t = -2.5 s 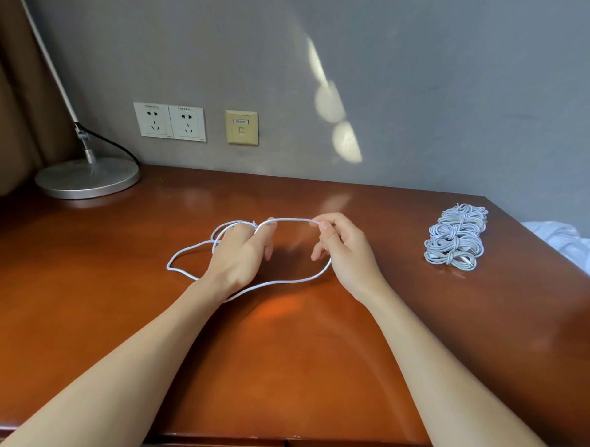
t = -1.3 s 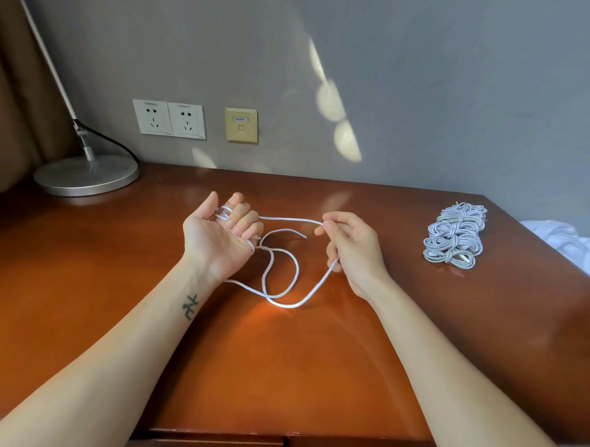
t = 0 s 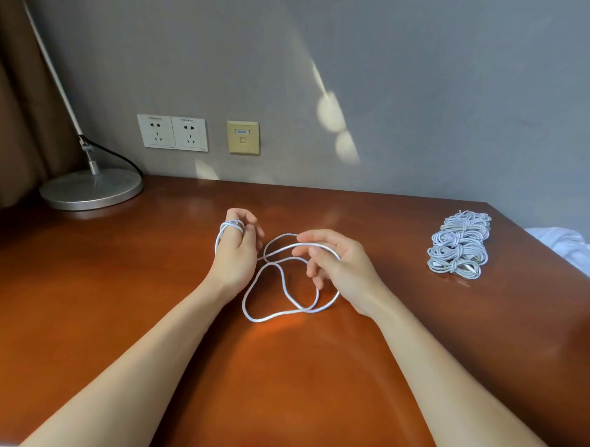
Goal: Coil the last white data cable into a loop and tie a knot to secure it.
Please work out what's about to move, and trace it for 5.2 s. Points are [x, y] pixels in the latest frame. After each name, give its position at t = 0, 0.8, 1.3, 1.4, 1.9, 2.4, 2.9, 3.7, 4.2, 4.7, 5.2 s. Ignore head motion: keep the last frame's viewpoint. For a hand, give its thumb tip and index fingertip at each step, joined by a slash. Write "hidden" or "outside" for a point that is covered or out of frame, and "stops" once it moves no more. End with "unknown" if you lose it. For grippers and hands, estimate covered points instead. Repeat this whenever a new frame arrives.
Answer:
white data cable: [272, 264] [280, 261] [280, 244] [281, 239] [279, 250] [258, 252] [251, 258] [256, 234] [247, 229] [256, 235] [247, 235]
left hand: [244, 226]/[255, 222] [293, 257]/[277, 273] [284, 243]/[274, 290] [281, 241]/[274, 293] [251, 221]/[252, 252] [223, 211]/[249, 202] [218, 206]/[232, 198] [270, 226]/[275, 197] [267, 222]/[268, 243] [272, 248]/[279, 230] [274, 229]/[251, 259]
right hand: [313, 248]/[299, 240] [336, 237]/[325, 225] [336, 232]/[332, 224] [334, 235]/[329, 227] [311, 248]/[308, 241] [295, 271]/[291, 263] [292, 276]/[280, 271] [301, 260]/[297, 246] [300, 270]/[290, 250] [304, 254]/[294, 255] [301, 261]/[296, 254]

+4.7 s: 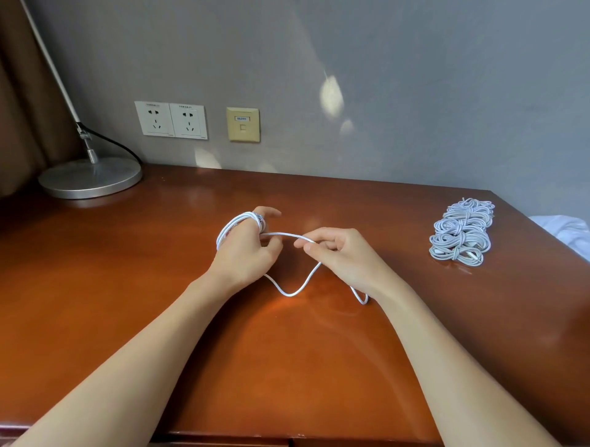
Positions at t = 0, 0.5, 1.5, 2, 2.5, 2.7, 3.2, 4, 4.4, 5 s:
white data cable: [256, 221] [247, 222] [244, 226] [255, 237] [224, 210] [224, 210] [246, 217] [271, 228] [260, 235] [244, 227]
left hand: [273, 235]/[280, 217] [274, 216]/[251, 245] [250, 211]/[253, 237] [228, 201]/[256, 201] [239, 200]/[226, 174] [236, 202]/[226, 170] [265, 218]/[267, 190] [281, 224]/[295, 267] [263, 218]/[280, 258] [229, 207]/[261, 201]
right hand: [305, 240]/[294, 241] [302, 247]/[297, 240] [309, 241]/[302, 242] [289, 269]/[295, 274] [299, 265]/[283, 260] [309, 247]/[291, 240] [320, 229]/[315, 229] [319, 220]/[311, 231] [314, 236]/[306, 238] [291, 273]/[283, 265]

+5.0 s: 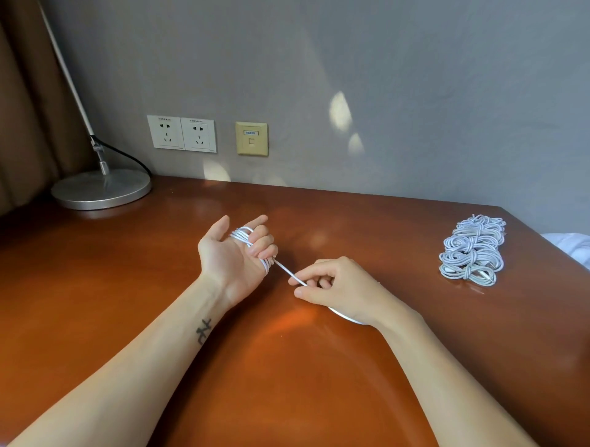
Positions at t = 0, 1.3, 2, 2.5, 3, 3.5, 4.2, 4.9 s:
white data cable: [251, 242] [283, 263] [286, 275] [286, 274] [289, 276] [299, 267] [309, 253] [313, 251]
left hand: [236, 222]/[268, 215] [264, 211]/[331, 263] [273, 217]/[296, 309] [271, 215]/[307, 305] [264, 210]/[288, 250] [287, 265]/[301, 241] [306, 258]/[310, 240] [298, 247]/[299, 258]
right hand: [297, 290]/[290, 282] [302, 255]/[310, 245] [295, 257]/[289, 251] [298, 255]/[290, 254] [300, 257]/[303, 264] [315, 244]/[309, 246] [334, 230]/[325, 235] [336, 231]/[325, 237]

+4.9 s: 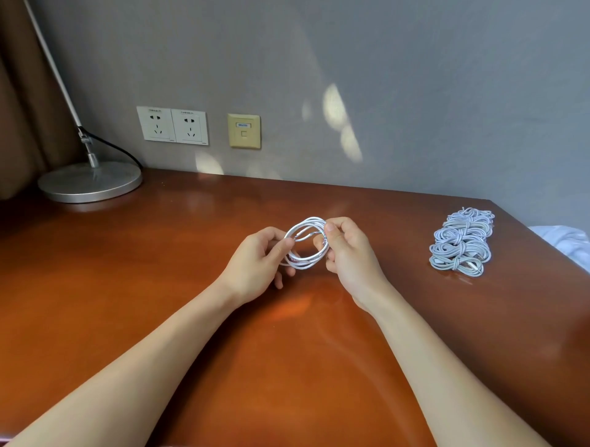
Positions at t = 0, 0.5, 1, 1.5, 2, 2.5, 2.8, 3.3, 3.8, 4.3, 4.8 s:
white data cable: [305, 243] [304, 244] [301, 242] [304, 256] [301, 246] [279, 231] [278, 234] [278, 239] [307, 256] [316, 268] [315, 274]
left hand: [290, 239]/[292, 250] [288, 239]/[295, 239] [283, 237]/[293, 239] [283, 246]/[294, 253] [279, 236]/[292, 238] [262, 233]/[274, 234] [256, 233]/[269, 235] [258, 235]/[275, 245] [292, 248]/[305, 255] [302, 257]/[312, 261] [294, 264]/[304, 273]
right hand: [328, 223]/[317, 229] [328, 224]/[319, 230] [322, 226]/[315, 230] [328, 224]/[332, 228] [323, 241]/[318, 243] [300, 255]/[297, 260] [298, 256]/[296, 254] [292, 251]/[294, 254] [322, 233]/[316, 241] [327, 227]/[318, 234] [320, 233]/[312, 239]

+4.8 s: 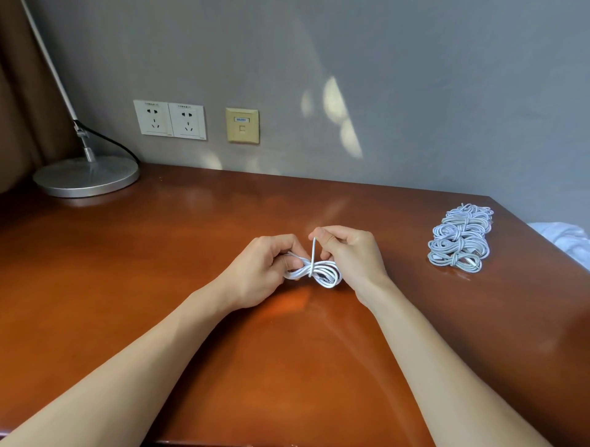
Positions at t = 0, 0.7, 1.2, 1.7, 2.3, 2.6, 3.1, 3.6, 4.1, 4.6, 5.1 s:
white data cable: [313, 269] [313, 252] [293, 227] [283, 238] [287, 242] [296, 251] [303, 252] [296, 254] stops
left hand: [292, 260]/[302, 268] [294, 247]/[299, 255] [275, 225]/[273, 232] [266, 231]/[260, 238] [275, 235]/[268, 243] [288, 242]/[281, 249] [306, 253]/[291, 251] [290, 257]/[287, 247] stops
right hand: [319, 228]/[310, 234] [317, 233]/[314, 231] [296, 245]/[285, 249] [296, 255]/[280, 259] [297, 247]/[292, 257] [306, 239]/[301, 242] [311, 238]/[309, 240] [307, 239]/[297, 240] [314, 241]/[303, 247] [318, 233]/[304, 240] [313, 238]/[304, 234]

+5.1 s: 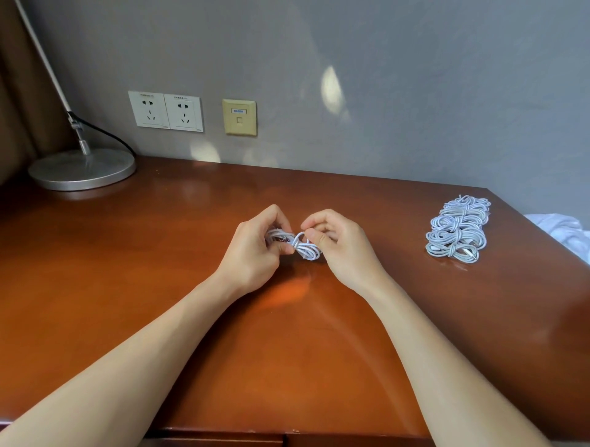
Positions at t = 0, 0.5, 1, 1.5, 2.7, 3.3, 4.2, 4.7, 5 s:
white data cable: [295, 243] [287, 234] [285, 233] [286, 236] [373, 248] [454, 261] stops
left hand: [286, 248]/[286, 238] [284, 236]/[272, 230] [281, 233]/[268, 230] [282, 234]/[270, 230] [361, 251]/[356, 229] [442, 264]/[431, 245] [383, 263]/[375, 247] [249, 282]/[246, 252] [110, 358]/[125, 324]
right hand: [312, 229]/[303, 226] [298, 240]/[288, 229] [301, 242]/[294, 216] [310, 239]/[299, 223] [392, 254]/[385, 237] [470, 267]/[465, 255] [432, 274]/[434, 247] [298, 306]/[301, 264] [176, 395]/[190, 330]

